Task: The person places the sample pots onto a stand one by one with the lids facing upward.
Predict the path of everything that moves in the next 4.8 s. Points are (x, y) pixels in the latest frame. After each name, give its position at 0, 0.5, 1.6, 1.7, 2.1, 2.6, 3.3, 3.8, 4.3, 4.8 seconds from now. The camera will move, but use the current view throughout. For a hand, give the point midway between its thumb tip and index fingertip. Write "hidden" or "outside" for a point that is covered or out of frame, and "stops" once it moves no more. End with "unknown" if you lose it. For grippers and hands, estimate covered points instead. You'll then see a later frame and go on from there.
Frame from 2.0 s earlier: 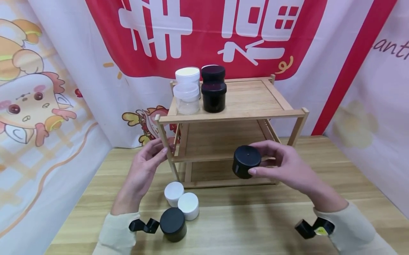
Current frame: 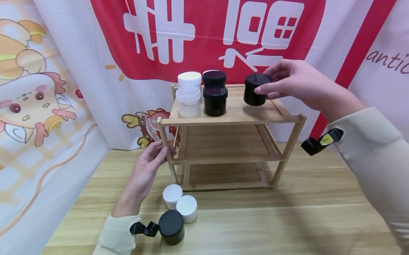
small glossy black pot: (256, 89) (243, 92) (234, 85) (234, 84) (233, 83) stops
right hand: (256, 81) (243, 84) (232, 79) (231, 78) (230, 78) (228, 79) (227, 79) (231, 80) (239, 84) (258, 91)

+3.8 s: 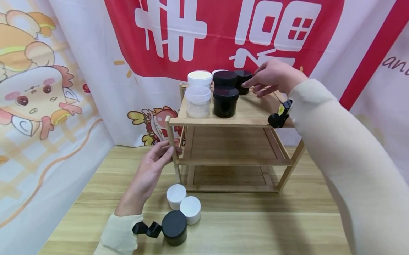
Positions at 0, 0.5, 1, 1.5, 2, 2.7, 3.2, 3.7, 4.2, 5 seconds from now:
right hand: (242, 81) (250, 85) (272, 93) (275, 115) (241, 162) (217, 189) (209, 197) (204, 201) (195, 207) (188, 209)

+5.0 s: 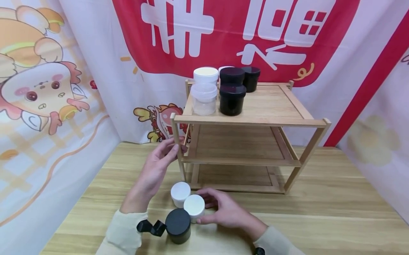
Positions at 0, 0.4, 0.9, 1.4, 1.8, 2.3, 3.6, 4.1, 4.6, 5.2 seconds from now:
white lidded pot: (194, 208) (196, 209) (198, 204) (206, 194) (211, 190) (217, 186) (235, 177) (248, 174) (253, 171) (280, 145)
right hand: (192, 207) (194, 207) (196, 203) (204, 192) (209, 188) (215, 184) (234, 174) (246, 172) (253, 168) (278, 142)

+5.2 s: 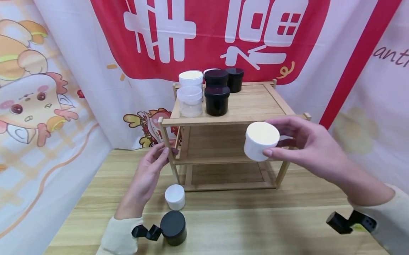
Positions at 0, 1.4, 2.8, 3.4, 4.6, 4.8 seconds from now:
white lidded pot: (261, 141) (247, 94) (238, 88) stops
right hand: (261, 138) (245, 87) (238, 85) (242, 79) (263, 138) (254, 152)

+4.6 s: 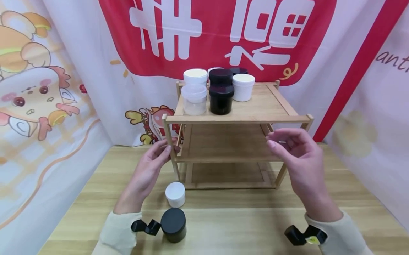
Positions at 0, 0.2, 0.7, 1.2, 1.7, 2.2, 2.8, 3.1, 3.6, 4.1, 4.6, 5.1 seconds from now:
large matte black pot: (174, 225) (174, 225) (174, 225) (174, 225) (174, 225) (174, 225) (174, 225) (174, 224) (178, 219) (189, 208) (204, 198) (220, 184)
right hand: (267, 138) (258, 151) (225, 175) (202, 196) (183, 217) (177, 223) (174, 224) (174, 223) (179, 218) (190, 207) (204, 197) (221, 183)

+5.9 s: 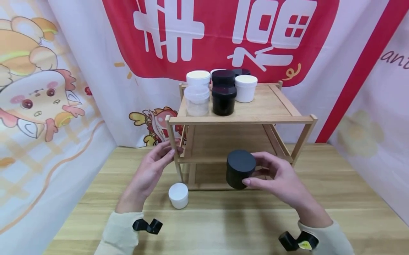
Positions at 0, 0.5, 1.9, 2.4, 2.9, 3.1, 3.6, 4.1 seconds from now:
large matte black pot: (240, 169) (254, 151) (271, 114) (267, 103) (260, 98) (258, 98) (251, 95) (249, 95)
right hand: (242, 167) (255, 149) (274, 113) (268, 101) (260, 92) (258, 93) (251, 92) (250, 93)

